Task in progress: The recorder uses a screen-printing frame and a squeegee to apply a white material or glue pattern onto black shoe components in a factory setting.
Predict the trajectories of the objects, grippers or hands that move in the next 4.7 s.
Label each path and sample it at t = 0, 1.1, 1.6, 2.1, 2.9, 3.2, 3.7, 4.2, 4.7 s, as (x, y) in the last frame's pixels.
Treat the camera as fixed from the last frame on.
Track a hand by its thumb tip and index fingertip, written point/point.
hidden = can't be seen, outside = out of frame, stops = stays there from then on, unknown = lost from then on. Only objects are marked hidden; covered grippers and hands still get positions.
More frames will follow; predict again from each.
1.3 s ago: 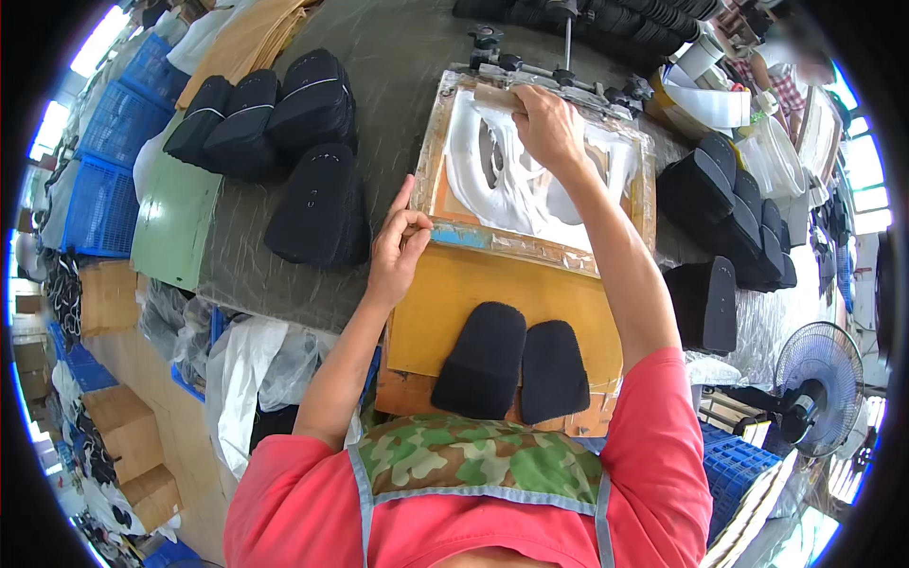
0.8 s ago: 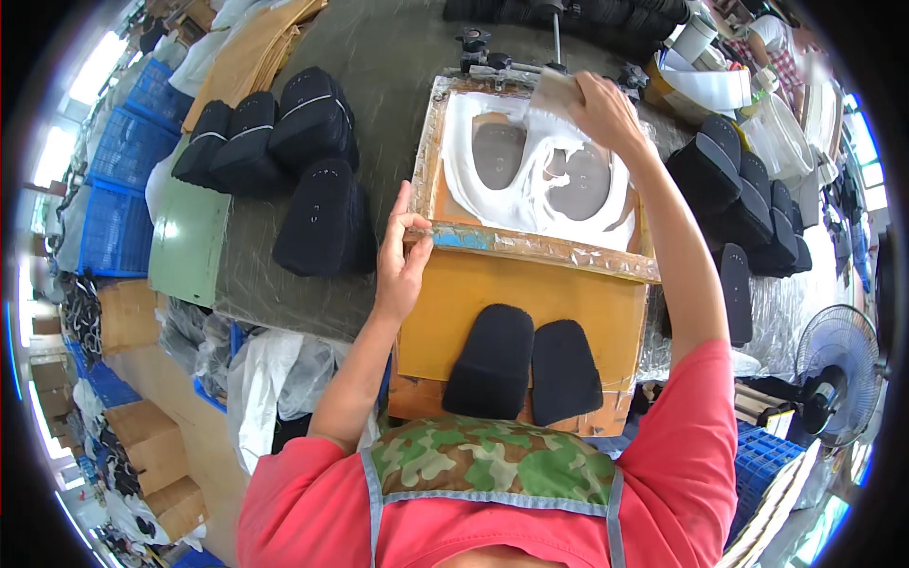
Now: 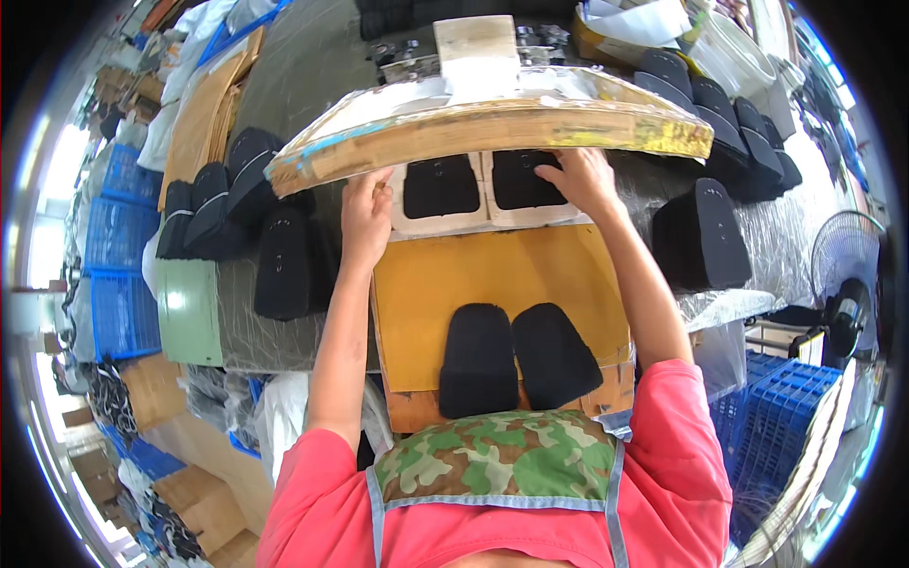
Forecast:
black fabric shoe piece: (440, 186) (284, 275) (290, 268) (280, 264) stops
black fabric shoe piece: (528, 179) (711, 224) stops
black fabric shoe piece: (555, 355) (555, 355) (555, 355) (563, 342) (521, 179) stops
black fabric shoe piece: (479, 361) (479, 361) (479, 361) (479, 361) (510, 360) (507, 359) (450, 239) (447, 182) (445, 182)
left hand: (382, 185)/(384, 169) (251, 287)/(247, 274) (252, 277)/(257, 261) (391, 327)/(398, 296) (494, 358)/(509, 321) (492, 356)/(505, 322) (424, 245)/(420, 215) (451, 173)/(430, 134) (451, 178)/(436, 137)
right hand: (543, 170)/(547, 149) (739, 235)/(738, 213) (578, 336)/(569, 290) (570, 332)/(567, 282) (505, 150)/(517, 128) (500, 169)/(514, 137) (490, 180)/(499, 135) (488, 190)/(502, 134) (491, 179)/(509, 127)

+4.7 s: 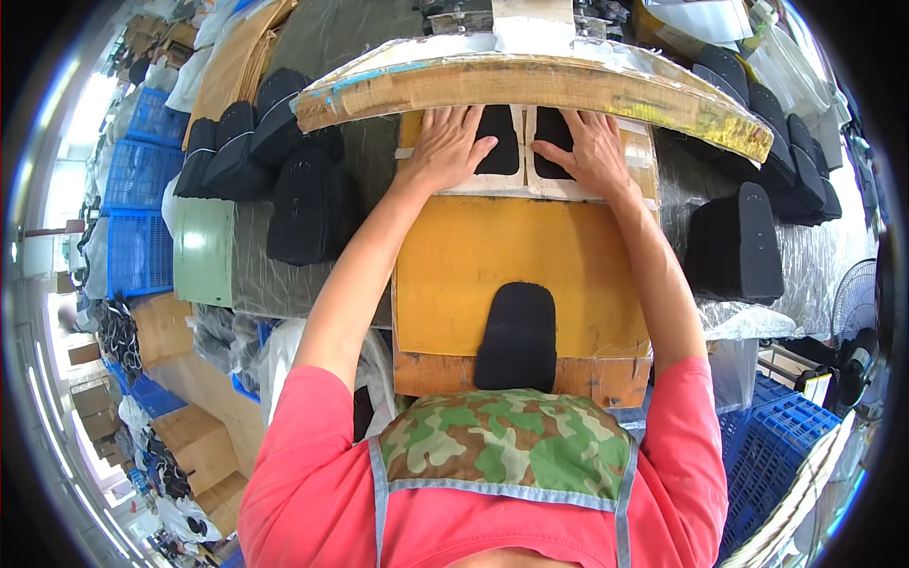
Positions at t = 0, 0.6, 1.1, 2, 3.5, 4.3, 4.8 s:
wooden screen-printing frame: (534, 74) (528, 74) (502, 128) (522, 125) (522, 75) (529, 73) (529, 73)
wooden squeegee: (533, 21) (533, 21) (533, 21) (473, 74) (531, 15) stops
black fabric shoe piece: (567, 145) (569, 143) hidden hidden (560, 143) (770, 237) (750, 231)
black fabric shoe piece: (484, 142) (474, 142) (474, 142) (474, 142) (474, 142) (475, 138) (361, 230)
left hand: (491, 139)/(480, 95) (357, 125)/(353, 93) (379, 205)/(395, 200) (411, 208)/(419, 212) (296, 108)/(319, 76) (439, 129)/(436, 121) (317, 231)/(313, 214)
right hand: (533, 146)/(557, 96) (551, 140)/(562, 106) (562, 236)/(552, 204) (490, 82)/(479, 70) (617, 182)/(598, 164) (785, 249)/(794, 222) (781, 243)/(787, 223)

